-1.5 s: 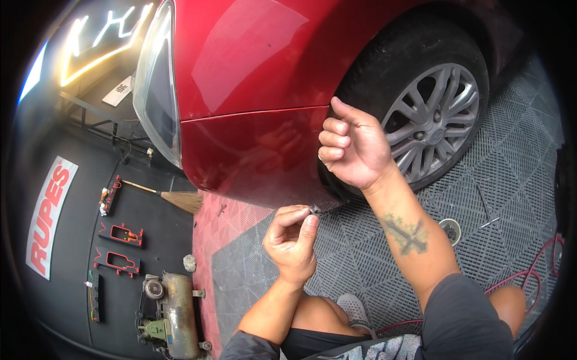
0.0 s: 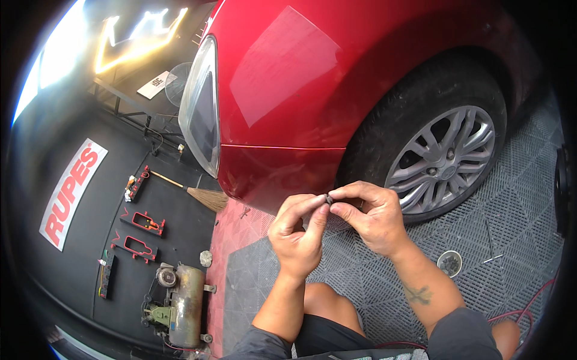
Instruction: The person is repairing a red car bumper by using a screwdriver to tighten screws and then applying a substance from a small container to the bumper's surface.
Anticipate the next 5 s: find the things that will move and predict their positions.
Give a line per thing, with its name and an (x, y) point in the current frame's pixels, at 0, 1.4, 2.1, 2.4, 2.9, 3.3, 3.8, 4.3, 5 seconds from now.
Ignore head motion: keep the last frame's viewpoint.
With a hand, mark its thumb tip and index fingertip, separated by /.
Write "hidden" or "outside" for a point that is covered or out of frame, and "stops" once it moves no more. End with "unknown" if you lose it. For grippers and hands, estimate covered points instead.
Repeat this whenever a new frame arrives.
small metal screw with washer: (329, 199) (331, 182) (325, 170) (306, 203) (312, 195) (311, 205) (304, 210) (304, 205) (321, 187)
red car front bumper: (275, 175) (278, 180) (269, 192) (268, 204) (276, 198) (270, 198) (266, 202) (265, 203) (271, 200)
left hand: (325, 208)/(322, 198) (238, 148)/(174, 121) (255, 159)/(216, 138) (250, 174)/(215, 149) (254, 169)/(218, 149) (236, 169)/(225, 151) (222, 158)/(232, 162) (221, 161)/(228, 160) (229, 162)/(223, 151)
right hand: (333, 208)/(331, 191) (331, 187)/(327, 181) (337, 169)/(327, 164) (309, 206)/(306, 199) (314, 198)/(312, 193) (312, 208)/(311, 203) (304, 216)/(306, 210) (304, 210)/(305, 204) (322, 190)/(321, 185)

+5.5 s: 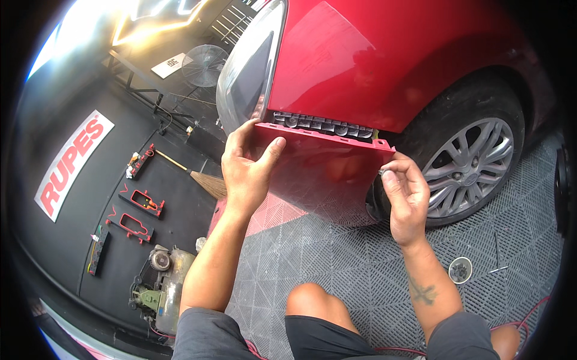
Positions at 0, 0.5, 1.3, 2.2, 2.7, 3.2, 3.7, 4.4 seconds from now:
red car front bumper: (320, 175) (320, 173) (320, 180) (328, 169) (332, 155) (342, 157) stops
left hand: (278, 139)/(260, 120) (279, 134)/(264, 116) (284, 136)/(260, 116) (340, 153)/(289, 129) (342, 141)/(288, 114) (342, 147)/(294, 109) (339, 162)/(289, 113) (338, 161)/(287, 113)
right hand: (388, 173)/(387, 169) (414, 159)/(402, 160) (379, 154)/(370, 147) (383, 150)/(377, 160) (385, 138)/(389, 159) (382, 131)/(394, 156) (379, 148)/(382, 155) (400, 137)/(405, 148)

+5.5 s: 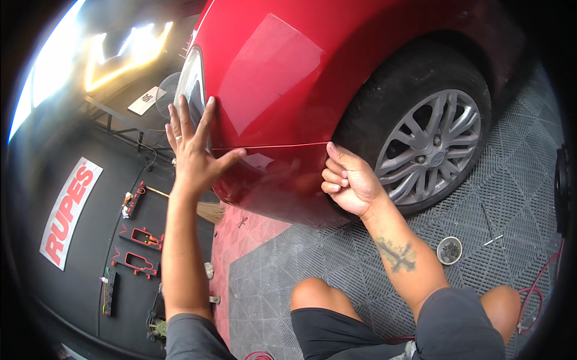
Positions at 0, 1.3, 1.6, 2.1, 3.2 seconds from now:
small metal screw with washer: hidden (365, 166) (357, 164) hidden (314, 207)
left hand: (246, 155)/(214, 99) (286, 151)/(264, 101) (287, 148)/(264, 100) (330, 188)/(332, 179) (306, 208)/(307, 200)
right hand: (333, 144)/(338, 157) (356, 160)/(360, 149) (343, 164)/(358, 140) (326, 193)/(357, 137) (317, 213)/(319, 208)

